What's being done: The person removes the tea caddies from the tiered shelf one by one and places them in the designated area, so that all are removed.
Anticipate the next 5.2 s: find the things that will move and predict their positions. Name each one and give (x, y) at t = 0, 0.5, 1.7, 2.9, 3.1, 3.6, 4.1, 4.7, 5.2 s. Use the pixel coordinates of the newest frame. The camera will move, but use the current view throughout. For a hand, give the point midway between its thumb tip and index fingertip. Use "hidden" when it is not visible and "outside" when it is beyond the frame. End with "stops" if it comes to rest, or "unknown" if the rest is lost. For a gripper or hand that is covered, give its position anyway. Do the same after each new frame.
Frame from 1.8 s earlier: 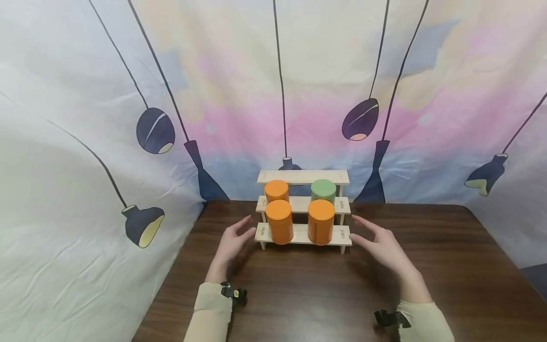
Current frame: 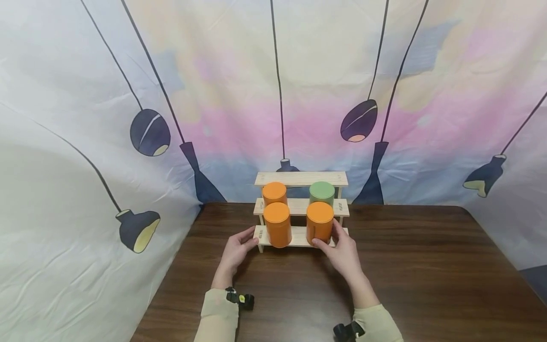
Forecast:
tall orange tea caddy: (320, 224) (320, 224) (349, 228) (372, 231) stops
right hand: (315, 228) (315, 229) (343, 234) (368, 235) stops

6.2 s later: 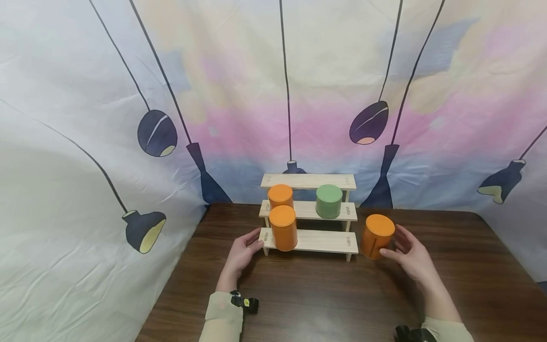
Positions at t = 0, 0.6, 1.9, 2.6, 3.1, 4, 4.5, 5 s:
right hand: (383, 238) (388, 231) (309, 240) (287, 232) (280, 233) stops

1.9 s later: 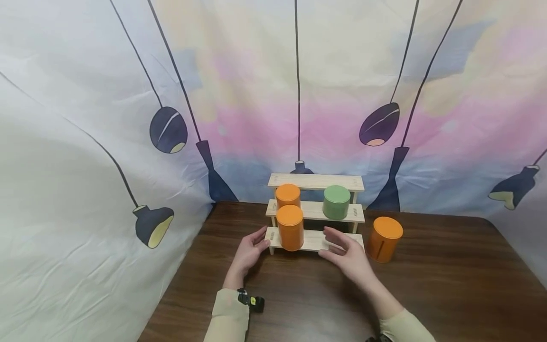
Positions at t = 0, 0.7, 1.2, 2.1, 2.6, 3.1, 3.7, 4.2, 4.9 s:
tall orange tea caddy: (291, 228) (291, 228) (290, 228) (290, 228) (290, 228) (290, 228) (291, 229) (299, 231) (328, 236)
right hand: (316, 240) (294, 232) (287, 232) (286, 233) (287, 233) (286, 233) (289, 233) (295, 236) (323, 241)

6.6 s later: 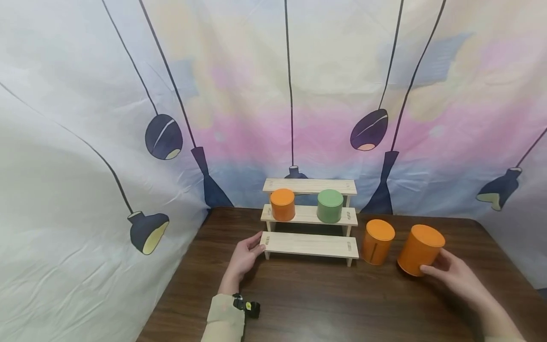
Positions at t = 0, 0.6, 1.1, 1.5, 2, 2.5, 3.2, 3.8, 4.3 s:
tall orange tea caddy: (421, 251) (412, 248) stops
right hand: (419, 255) (408, 255) (406, 255) (404, 255) (403, 255) (404, 255) (411, 254) (424, 247) (425, 234)

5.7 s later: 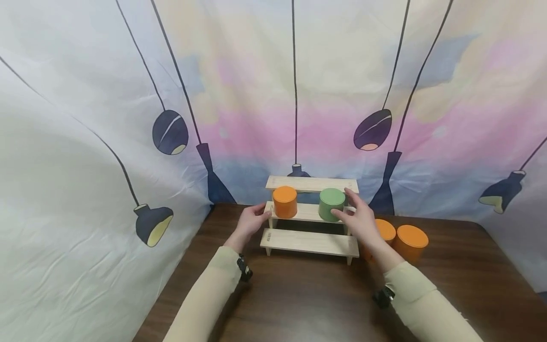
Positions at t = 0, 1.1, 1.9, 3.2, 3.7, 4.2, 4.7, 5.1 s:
short green tea caddy: (332, 205) (331, 205) (330, 205) (331, 205) (333, 207) (349, 205) (379, 212) (403, 217)
right hand: (333, 199) (329, 200) (327, 203) (328, 202) (330, 203) (348, 203) (379, 210) (405, 215)

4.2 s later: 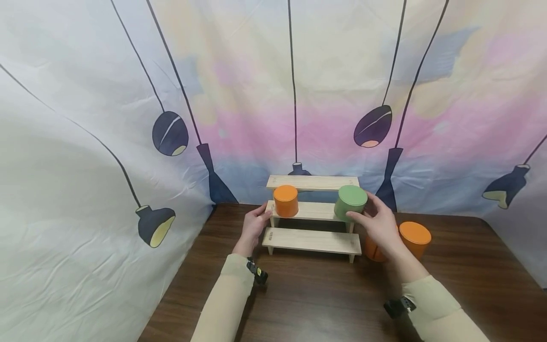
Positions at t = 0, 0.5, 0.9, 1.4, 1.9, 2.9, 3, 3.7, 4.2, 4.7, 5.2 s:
short green tea caddy: (350, 203) (380, 209) (404, 213) (427, 220) (450, 226) (445, 254) (443, 256) stops
right hand: (348, 201) (380, 207) (407, 212) (433, 219) (455, 226) (450, 248) (447, 249) (441, 255) (444, 256) unknown

